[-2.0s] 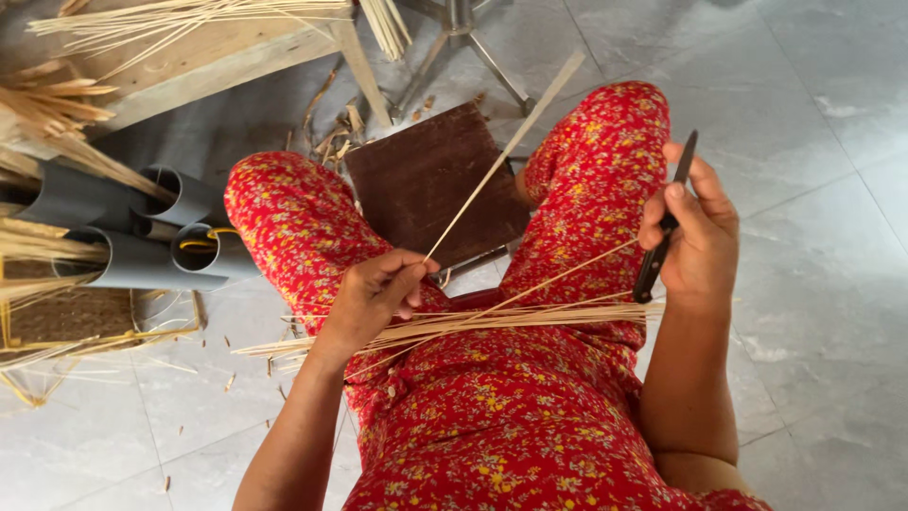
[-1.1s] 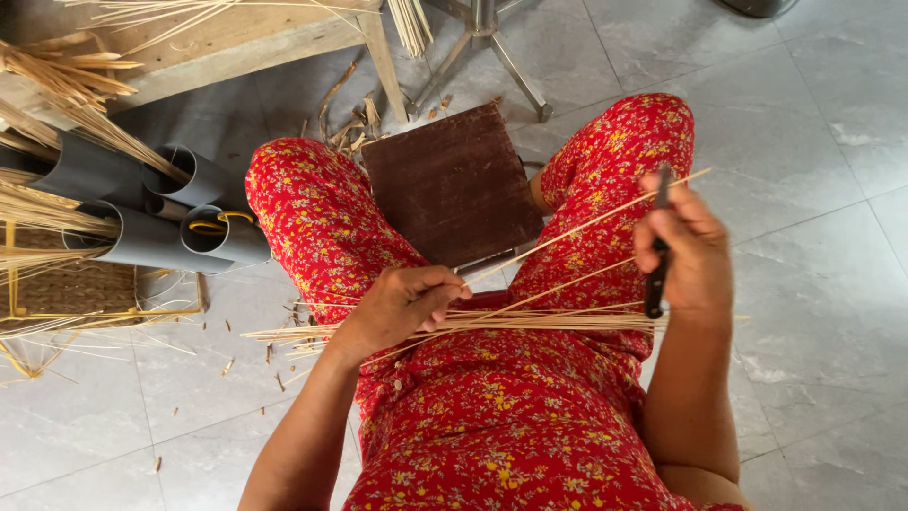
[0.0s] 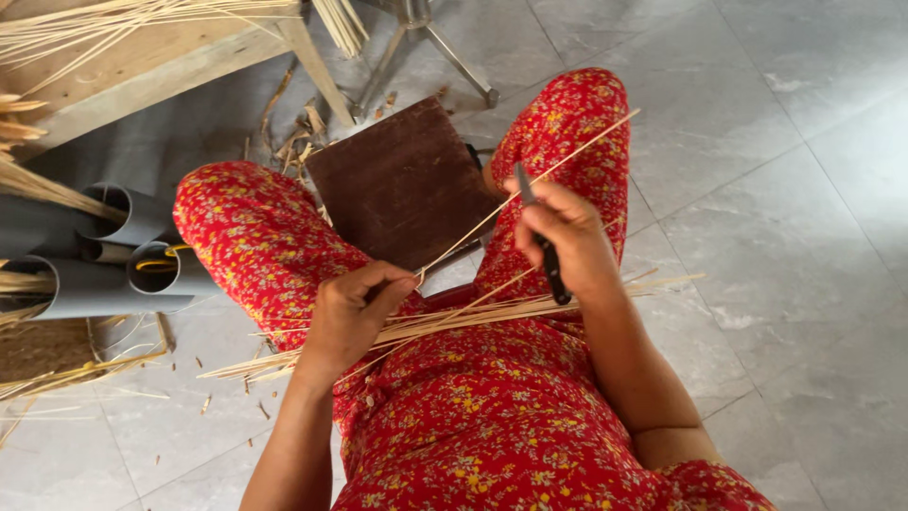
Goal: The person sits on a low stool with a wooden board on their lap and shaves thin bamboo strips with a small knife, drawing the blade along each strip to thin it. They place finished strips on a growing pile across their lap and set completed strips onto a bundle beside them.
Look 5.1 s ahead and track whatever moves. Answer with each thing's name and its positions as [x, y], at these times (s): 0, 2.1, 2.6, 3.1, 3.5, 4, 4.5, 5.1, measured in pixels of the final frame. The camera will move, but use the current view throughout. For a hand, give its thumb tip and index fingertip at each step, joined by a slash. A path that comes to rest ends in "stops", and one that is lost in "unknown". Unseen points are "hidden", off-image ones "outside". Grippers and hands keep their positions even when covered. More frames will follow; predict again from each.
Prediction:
small black-handled knife: [542, 236] [414, 275] [423, 269] [415, 265] [436, 255] [466, 251] [542, 207] [564, 220]
thin bamboo strip: [525, 190] [417, 109] [444, 93] [420, 95] [458, 97] [571, 102] [541, 169] [508, 143]
left hand: [408, 285]/[412, 280] [361, 239]/[388, 247] [377, 234]/[404, 241] [366, 233]/[395, 237] [392, 220]/[418, 221] [427, 248]/[442, 240] [402, 271]/[416, 270] [396, 266]/[408, 264]

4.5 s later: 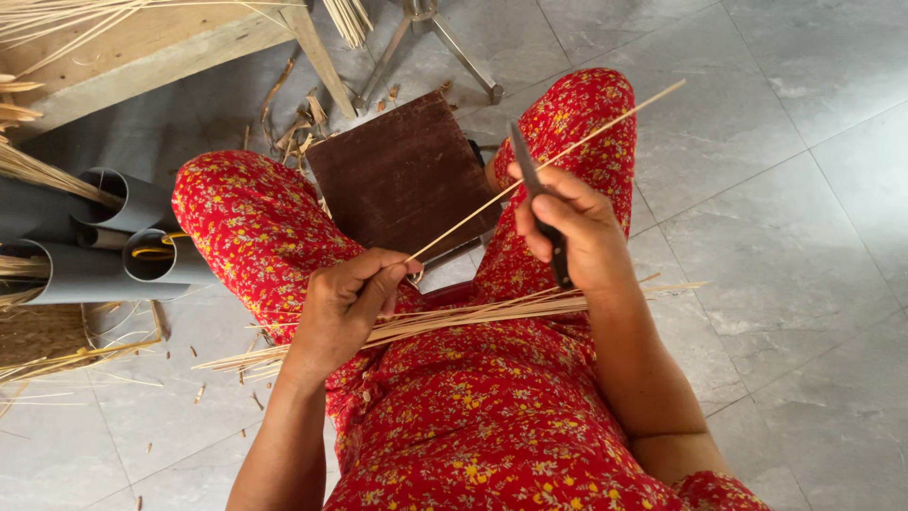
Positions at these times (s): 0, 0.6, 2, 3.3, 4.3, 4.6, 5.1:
small black-handled knife: [542, 207] [564, 221] [552, 199] [464, 23] [518, 74] [561, 120] [595, 177]
thin bamboo strip: [542, 169] [509, 142] [530, 144] hidden hidden hidden hidden
left hand: [400, 269]/[413, 268] [393, 263]/[405, 261] [391, 246]/[402, 240] outside [428, 251]/[427, 251] [420, 254]/[419, 253] [375, 259]/[378, 253]
right hand: [542, 201]/[520, 169] [567, 210]/[552, 151] [549, 182]/[537, 146] [452, 11]/[441, 11] [512, 60]/[491, 50] [555, 105]/[535, 87] [591, 157]/[576, 136]

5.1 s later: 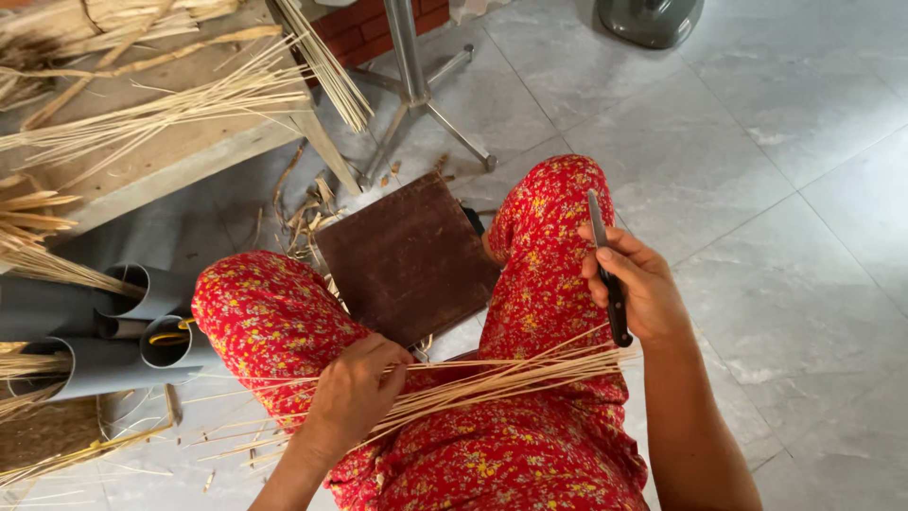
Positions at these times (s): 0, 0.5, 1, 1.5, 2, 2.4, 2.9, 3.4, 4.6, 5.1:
small black-handled knife: [609, 270] [595, 274] [595, 285] [593, 296] [588, 305] [487, 328] [517, 329] [624, 280] [641, 288] [604, 328]
thin bamboo strip: [426, 366] [430, 362] [413, 371] [374, 387] [371, 301] [478, 264] [562, 235] [548, 287] [561, 297] [543, 235]
left hand: [399, 366]/[401, 360] [411, 366]/[410, 359] [398, 374]/[399, 366] [388, 378]/[390, 371] [351, 336]/[354, 323] [427, 329]/[427, 318] [444, 359]/[445, 353] [414, 386]/[417, 377] [431, 388]/[433, 383] [432, 362]/[435, 357]
right hand: [602, 252]/[585, 232] [587, 257]/[569, 239] [585, 264]/[569, 245] [584, 279]/[567, 258] [577, 289]/[557, 270] [482, 331]/[461, 281] [511, 323]/[493, 291] [620, 265]/[609, 232] [634, 269]/[625, 238] [594, 312]/[573, 270]

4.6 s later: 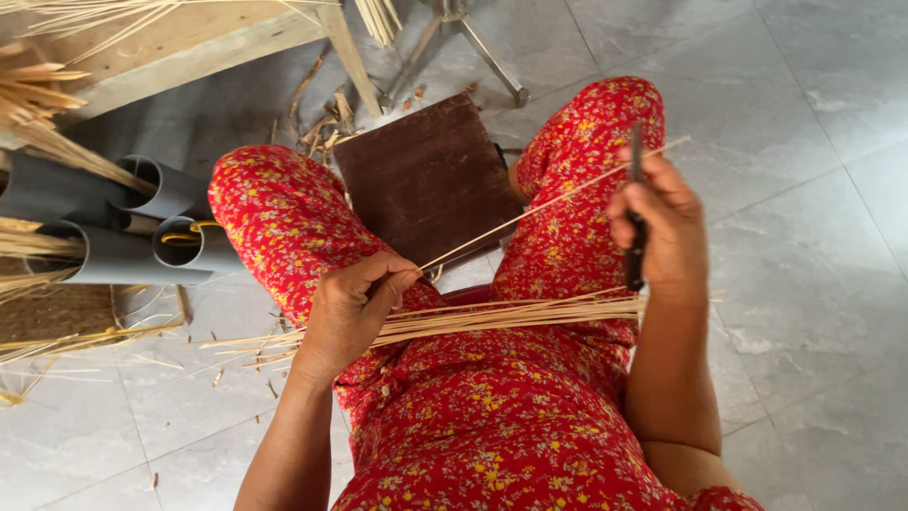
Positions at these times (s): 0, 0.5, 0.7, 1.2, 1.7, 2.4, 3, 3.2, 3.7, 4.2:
small black-handled knife: [636, 209] [589, 243] [513, 265] [607, 219] [647, 224] [597, 224] [647, 224] [525, 262] [622, 219] [549, 264]
thin bamboo strip: [550, 203] [541, 133] [585, 171] [556, 196] [527, 137] [555, 194] [496, 160] [574, 166] [534, 205] [204, 217]
left hand: [410, 277]/[413, 274] [414, 252]/[418, 249] [441, 266]/[445, 264] [404, 284]/[411, 284] [378, 269]/[387, 268] [402, 282]/[411, 283] [366, 272]/[378, 274] [420, 273]/[428, 276] [378, 285]/[393, 286] [296, 214]/[302, 207]
right hand: [631, 188]/[628, 155] [582, 225]/[569, 182] [500, 259]/[482, 229] [601, 199]/[590, 168] [650, 189]/[637, 161] [587, 201]/[574, 169] [646, 193]/[635, 158] [516, 250]/[496, 208] [618, 189]/[606, 160] [537, 247]/[505, 234]

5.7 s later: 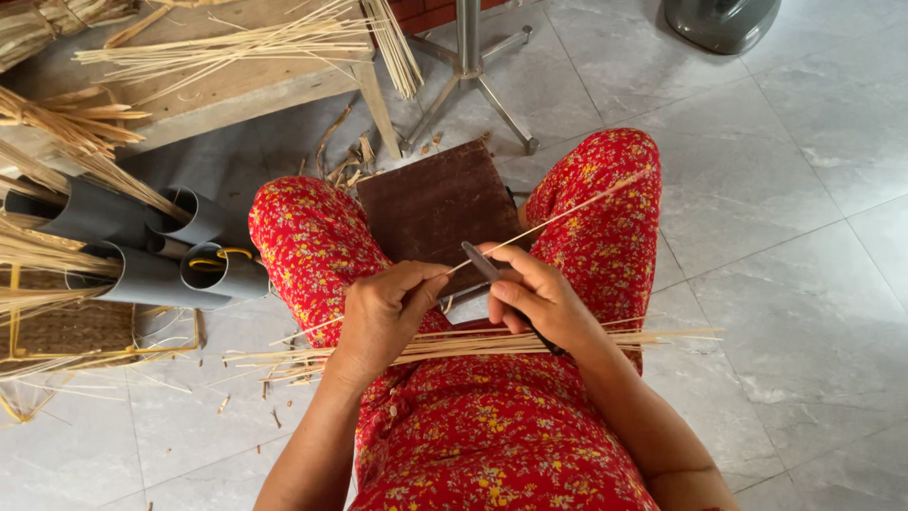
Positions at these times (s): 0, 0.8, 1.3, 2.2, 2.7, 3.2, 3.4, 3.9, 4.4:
small black-handled knife: [508, 294] [658, 248] [507, 300] [580, 277] [570, 264] [660, 244] [550, 291] [566, 266] [618, 259]
thin bamboo strip: [465, 264] [457, 274] [472, 277] [460, 250] [471, 266] [430, 236] [465, 258] [470, 269] [438, 256]
left hand: [440, 282]/[442, 270] [388, 302]/[394, 291] [445, 297]/[446, 285] [423, 284]/[427, 273] [444, 286]/[443, 277] [400, 270]/[401, 263] [443, 277]/[443, 270] [445, 287]/[444, 279] [421, 276]/[420, 271]
right hand: [501, 282]/[483, 248] [657, 217]/[664, 182] [495, 292]/[476, 259] [577, 253]/[571, 208] [566, 243]/[555, 213] [662, 217]/[659, 180] [544, 274]/[530, 233] [562, 246]/[546, 218] [614, 235]/[604, 201]

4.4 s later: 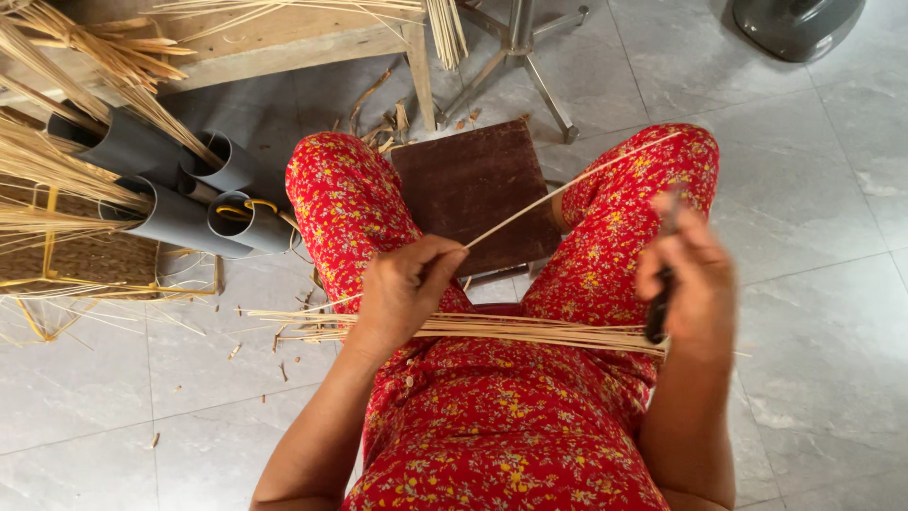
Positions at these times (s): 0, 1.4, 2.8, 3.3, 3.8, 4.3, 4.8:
small black-handled knife: [665, 265] [571, 280] [544, 288] [659, 252] [572, 281] [622, 257] [627, 271]
thin bamboo strip: [480, 238] [504, 228] [528, 243] [489, 248] [520, 240] [506, 250] [500, 231]
left hand: [460, 257]/[458, 252] [474, 246]/[473, 244] [491, 263]/[493, 254] [449, 262]/[455, 255] [490, 259]/[492, 252] [472, 267]/[476, 261] [470, 252]/[473, 246]
right hand: [666, 241]/[660, 203] [566, 272]/[559, 218] [533, 278]/[520, 238] [659, 227]/[659, 191] [560, 267]/[553, 223] [620, 236]/[614, 202] [628, 248]/[622, 204]

